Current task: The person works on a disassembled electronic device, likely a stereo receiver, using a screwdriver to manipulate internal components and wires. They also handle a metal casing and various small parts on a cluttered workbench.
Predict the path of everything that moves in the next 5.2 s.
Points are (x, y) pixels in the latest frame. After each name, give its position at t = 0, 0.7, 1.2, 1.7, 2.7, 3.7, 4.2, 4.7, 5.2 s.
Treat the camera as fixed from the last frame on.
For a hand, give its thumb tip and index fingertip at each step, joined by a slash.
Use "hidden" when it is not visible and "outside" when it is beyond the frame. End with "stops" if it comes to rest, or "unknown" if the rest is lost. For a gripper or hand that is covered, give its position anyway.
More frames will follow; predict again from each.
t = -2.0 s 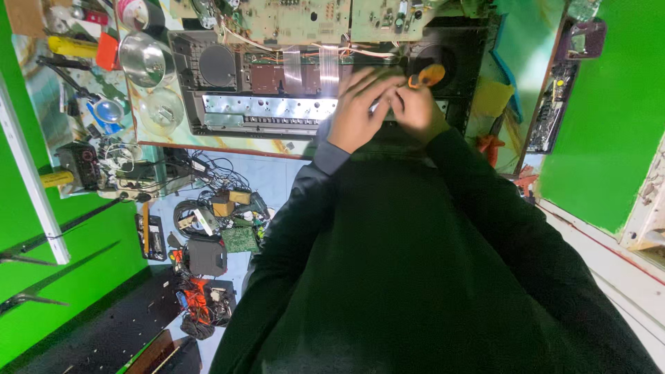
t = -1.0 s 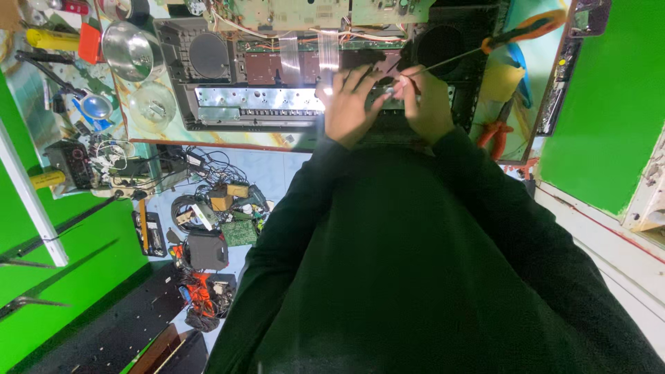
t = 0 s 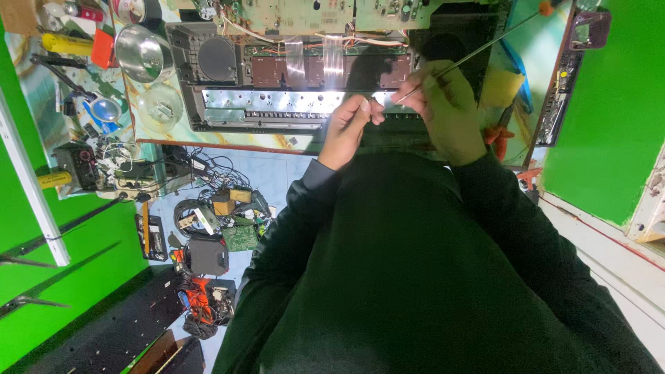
long screwdriver with orange and black handle: (509, 32) (384, 33) (346, 71) (447, 90) outside outside outside outside outside
left hand: (367, 104)/(380, 111) (358, 114)/(360, 129) (358, 140)/(361, 122) (426, 150)/(445, 146) outside outside outside outside outside
right hand: (427, 86)/(420, 79) (368, 126)/(366, 116) (354, 158)/(357, 150) (457, 200)/(456, 196) outside outside outside outside outside

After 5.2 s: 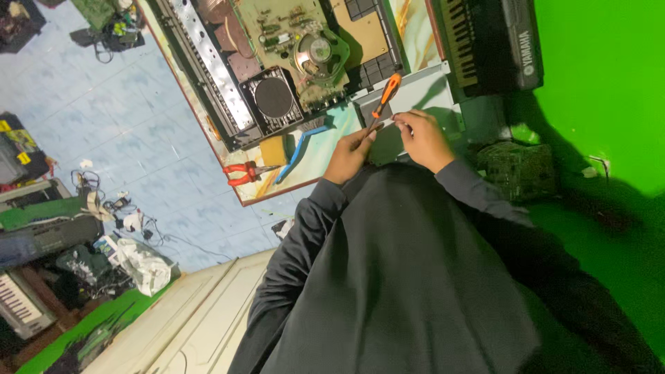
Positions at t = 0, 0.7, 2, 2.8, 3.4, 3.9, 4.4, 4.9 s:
long screwdriver with orange and black handle: (377, 113) (382, 115) (207, 90) outside outside outside outside outside
left hand: (374, 133)/(380, 127) (333, 154)/(335, 153) (146, 133)/(153, 141) outside outside outside outside outside
right hand: (400, 122)/(396, 115) (364, 126)/(362, 129) (143, 124)/(143, 123) outside outside outside outside outside

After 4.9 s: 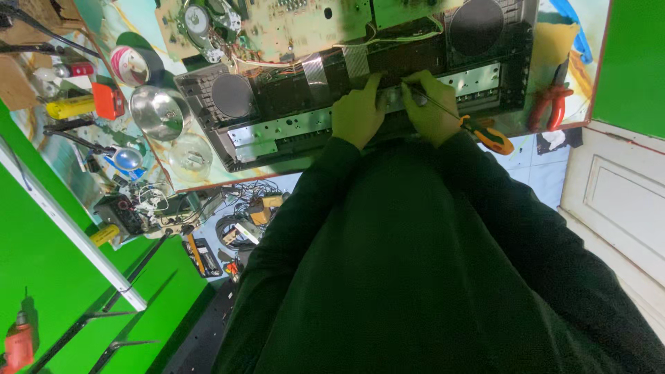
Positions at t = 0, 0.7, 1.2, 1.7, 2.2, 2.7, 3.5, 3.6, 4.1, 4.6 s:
long screwdriver with orange and black handle: (463, 121) (448, 123) (445, 121) (451, 82) (433, 75) (424, 77) (417, 70) (419, 71) (418, 83) (418, 80)
left hand: (387, 95)/(379, 69) (389, 82)/(373, 76) (390, 90)/(375, 78) (392, 93)/(379, 75) (387, 85)/(378, 72) (427, 90)/(423, 54) (405, 83)/(404, 71) (405, 85)/(404, 73) (416, 100)/(428, 69) (404, 92)/(402, 79)
right hand: (403, 87)/(407, 79) (397, 90)/(399, 79) (397, 88)/(399, 81) (405, 87)/(406, 75) (395, 81)/(401, 75) (402, 87)/(405, 77) (436, 81)/(433, 56) (430, 79)/(429, 46) (420, 93)/(413, 68) (429, 91)/(406, 63)

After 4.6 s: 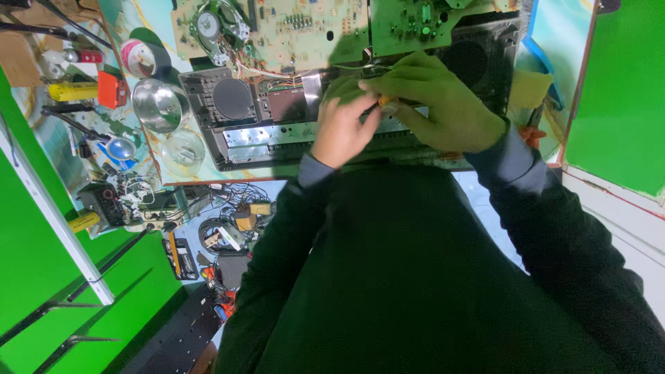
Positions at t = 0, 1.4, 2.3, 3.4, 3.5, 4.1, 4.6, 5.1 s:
long screwdriver with orange and black handle: (384, 101) (382, 109) (386, 115) (384, 126) (387, 127) (382, 124) (387, 107) (393, 94)
left hand: (376, 111)/(375, 99) (380, 112)/(386, 99) (384, 116)/(386, 108) (381, 135)/(388, 106) (389, 129)/(391, 114) (388, 126)/(384, 106) (382, 115)/(383, 84) (385, 109)/(389, 94)
right hand: (390, 111)/(369, 84) (388, 110)/(381, 94) (388, 127)/(384, 102) (386, 132)/(384, 106) (391, 130)/(385, 112) (385, 136)/(382, 108) (387, 118)/(383, 88) (398, 103)/(385, 74)

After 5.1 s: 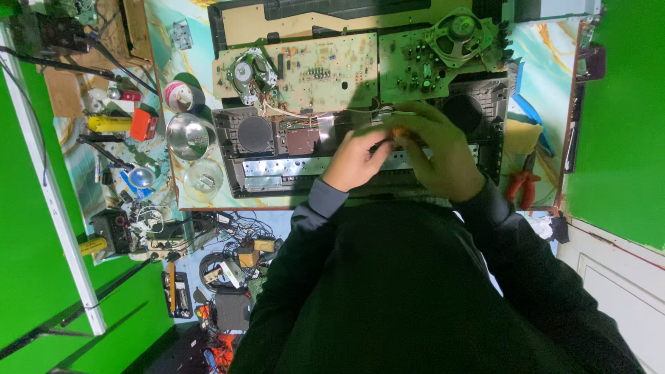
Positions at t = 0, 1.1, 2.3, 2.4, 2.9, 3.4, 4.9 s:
long screwdriver with orange and black handle: (398, 133) (439, 132) (448, 145) (449, 147) (521, 166) (529, 186) (431, 288)
left hand: (391, 145)/(394, 134) (383, 154)/(376, 144) (380, 156)/(380, 141) (376, 157)/(380, 141) (386, 160)/(387, 144) (383, 172)/(390, 169) (426, 279)/(430, 276)
right hand: (403, 140)/(392, 115) (393, 143)/(397, 139) (395, 148)/(397, 141) (396, 150)/(398, 143) (409, 165)/(409, 156) (405, 179)/(402, 168) (455, 321)/(441, 353)

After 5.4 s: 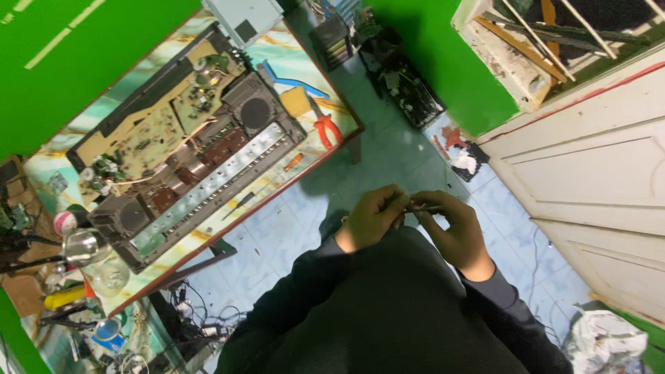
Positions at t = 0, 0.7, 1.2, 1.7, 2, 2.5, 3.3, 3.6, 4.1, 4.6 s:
long screwdriver with orange and black handle: (409, 210) (446, 75) outside (356, 11) (323, 25) (327, 18) (292, 16) (297, 15) outside (267, 0)
left hand: (408, 198)/(411, 208) (457, 58)/(460, 74) outside (362, 10)/(373, 14) (328, 16)/(339, 17) (326, 3)/(330, 8) (294, 7)/(298, 12) (276, 20)/(286, 18) (262, 30)/(262, 27) (280, 17)/(282, 18)
right hand: (419, 212)/(414, 197) (494, 74)/(494, 68) outside outside outside outside outside outside/(284, 4) outside/(282, 4) (270, 2)/(274, 7)

